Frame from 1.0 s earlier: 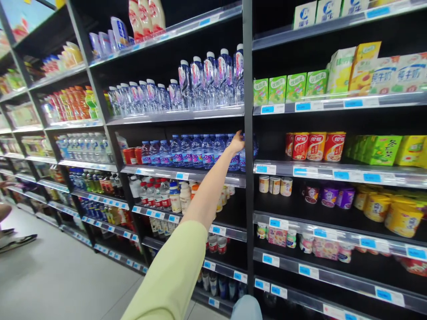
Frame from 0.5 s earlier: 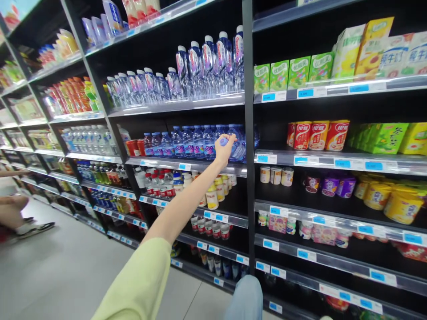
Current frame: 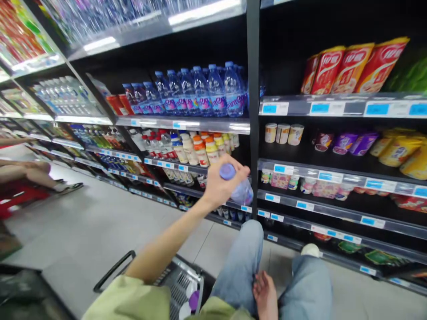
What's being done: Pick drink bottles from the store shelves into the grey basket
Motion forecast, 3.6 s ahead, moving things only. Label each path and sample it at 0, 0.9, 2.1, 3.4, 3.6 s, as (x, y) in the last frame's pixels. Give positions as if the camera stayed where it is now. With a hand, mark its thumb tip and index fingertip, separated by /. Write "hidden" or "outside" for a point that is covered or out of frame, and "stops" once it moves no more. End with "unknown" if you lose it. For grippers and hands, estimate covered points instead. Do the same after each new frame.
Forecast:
Ganten water bottle with blue label: (240, 188) (259, 264) (234, 266) (174, 296) (182, 287)
left hand: (250, 170)/(236, 175) (257, 230)/(253, 232) (210, 259)/(205, 270) (173, 295)/(170, 297) (181, 287)/(179, 287)
right hand: (265, 268)/(261, 268) (274, 271)/(259, 286) (260, 276)/(261, 269) (260, 277)/(263, 280) (260, 277)/(263, 282)

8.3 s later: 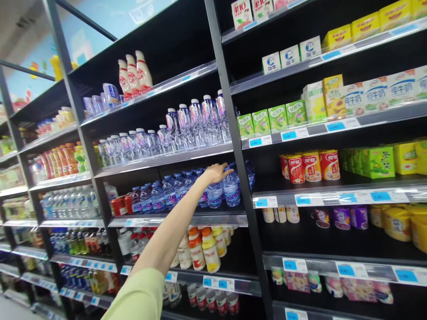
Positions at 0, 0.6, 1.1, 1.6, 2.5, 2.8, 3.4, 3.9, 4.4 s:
Ganten water bottle with blue label: (214, 190) (200, 206) outside outside outside outside hidden outside outside
Ganten water bottle with blue label: (231, 187) (225, 194) outside hidden hidden hidden outside outside outside
left hand: (231, 171)/(225, 167) (216, 168)/(209, 174) outside outside outside outside outside outside outside

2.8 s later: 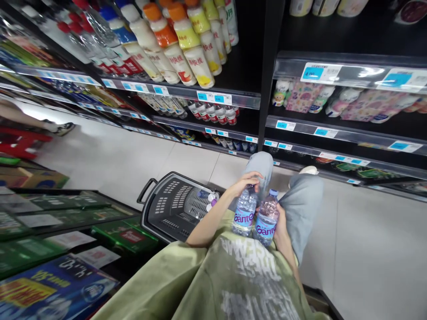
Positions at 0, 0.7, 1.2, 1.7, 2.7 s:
Ganten water bottle with blue label: (245, 212) (246, 216) (246, 210) (247, 210) (211, 188)
left hand: (259, 180)/(263, 178) (257, 187)/(260, 183) (254, 187)/(256, 186) (256, 186)/(252, 189) (199, 179)/(194, 183)

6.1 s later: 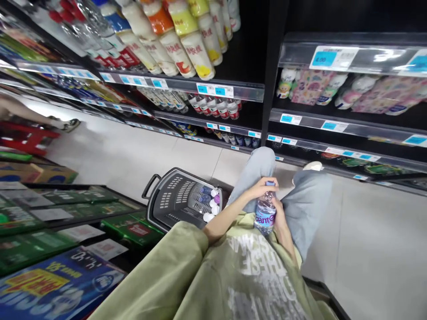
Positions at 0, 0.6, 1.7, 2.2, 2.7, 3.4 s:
Ganten water bottle with blue label: (266, 210) (259, 198) (256, 193) (258, 191) (255, 195) (196, 207)
left hand: (282, 190)/(275, 190) (263, 171)/(255, 176) (248, 165)/(240, 170) (247, 165)/(239, 171) (245, 175)/(240, 178) (191, 203)/(188, 205)
right hand: (270, 198)/(265, 195) (261, 207)/(260, 198) (269, 197)/(257, 206) (258, 203)/(267, 194) (271, 197)/(263, 203) (253, 206)/(252, 202)

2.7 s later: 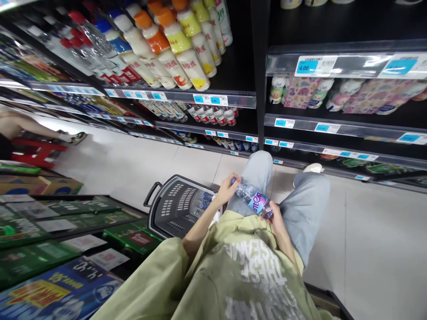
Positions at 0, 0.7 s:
Ganten water bottle with blue label: (254, 199) (196, 212)
left hand: (242, 180)/(238, 183) (191, 209)/(188, 211)
right hand: (269, 200)/(262, 206) (252, 210)/(250, 206)

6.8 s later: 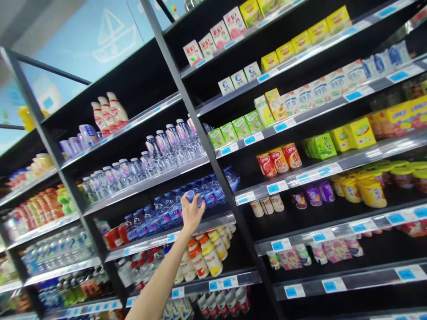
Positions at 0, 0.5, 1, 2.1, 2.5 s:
Ganten water bottle with blue label: (196, 199) (237, 292) outside outside outside

